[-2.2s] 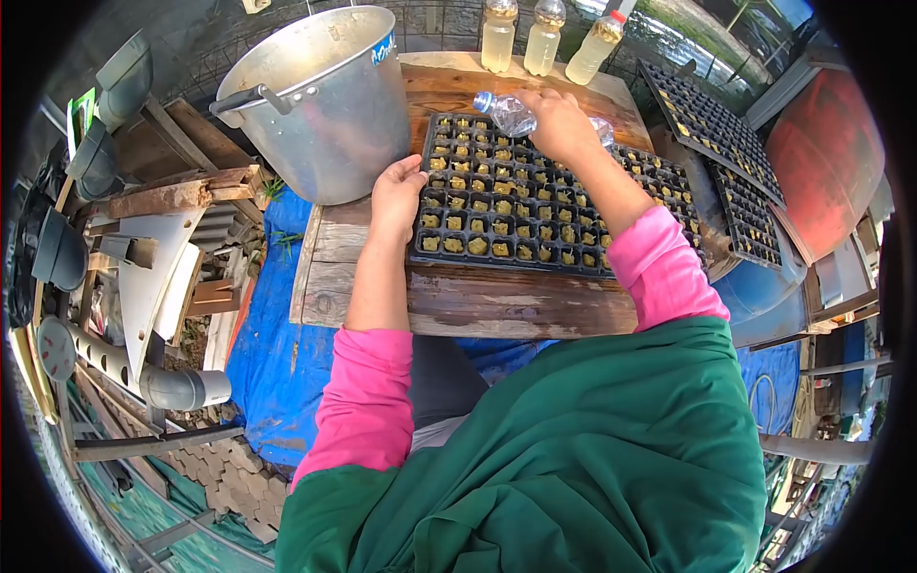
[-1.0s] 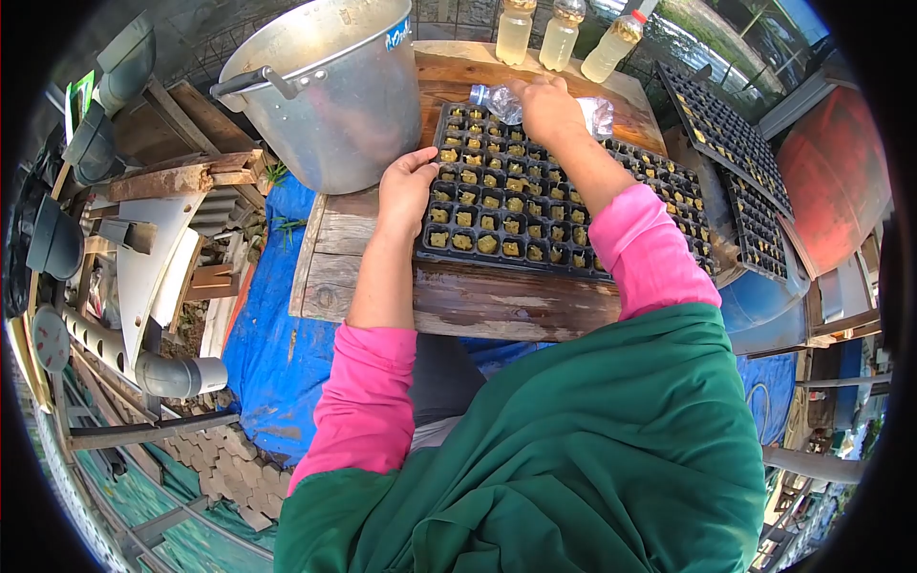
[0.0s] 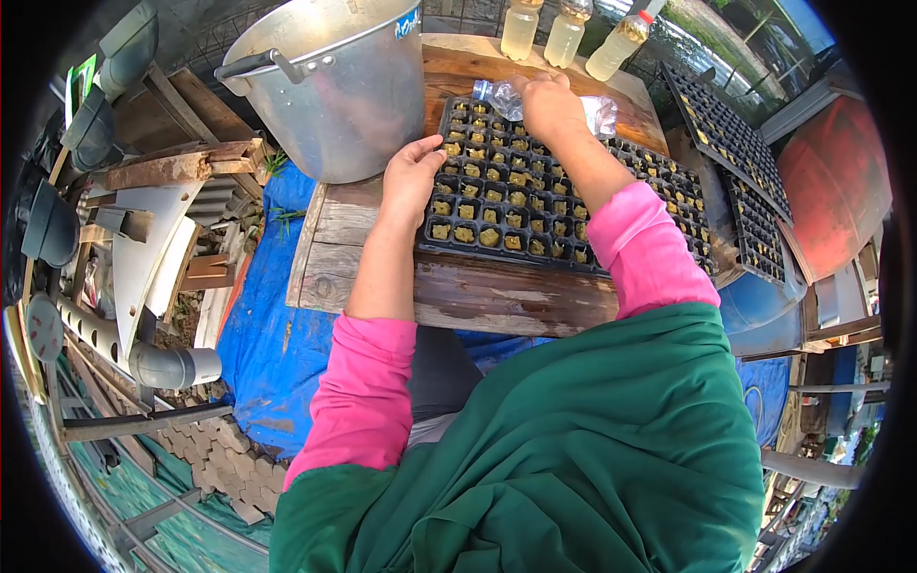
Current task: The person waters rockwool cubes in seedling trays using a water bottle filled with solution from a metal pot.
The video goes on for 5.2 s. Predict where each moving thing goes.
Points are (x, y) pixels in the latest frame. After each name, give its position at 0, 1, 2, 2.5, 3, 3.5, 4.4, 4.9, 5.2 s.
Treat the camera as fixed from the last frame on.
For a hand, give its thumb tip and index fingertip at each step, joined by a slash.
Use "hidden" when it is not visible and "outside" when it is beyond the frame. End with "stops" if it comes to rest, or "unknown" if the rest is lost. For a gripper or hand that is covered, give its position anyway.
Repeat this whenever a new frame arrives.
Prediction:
clear plastic water bottle with blue cap: (545, 105) (558, 113) (567, 118) (581, 128) (583, 128) (598, 132) (602, 137) (612, 145) (614, 145)
right hand: (532, 104)/(516, 87) (553, 112)/(530, 83) (560, 114)/(541, 94) (571, 123)/(554, 103) (574, 124)/(558, 105) (590, 129)/(571, 104) (597, 134)/(580, 111) (603, 138)/(591, 119) (606, 140)/(591, 117)

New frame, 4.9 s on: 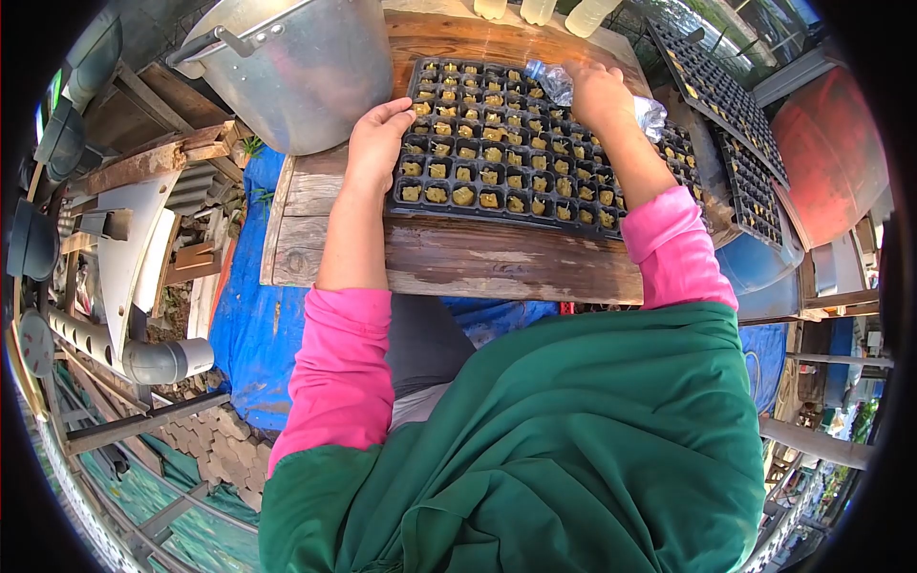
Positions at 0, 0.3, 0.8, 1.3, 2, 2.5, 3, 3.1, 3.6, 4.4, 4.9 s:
clear plastic water bottle with blue cap: (595, 97) (597, 97) (615, 102) (616, 105) (631, 115) (632, 116) (634, 115) (633, 114) (633, 116) (648, 123) (651, 128)
right hand: (584, 91)/(570, 72) (587, 92)/(570, 70) (602, 94)/(587, 74) (604, 99)/(590, 79) (621, 107)/(606, 86) (623, 108)/(608, 86) (624, 106)/(609, 86) (623, 106)/(609, 86) (622, 108)/(607, 86) (638, 115)/(622, 88) (643, 122)/(630, 92)

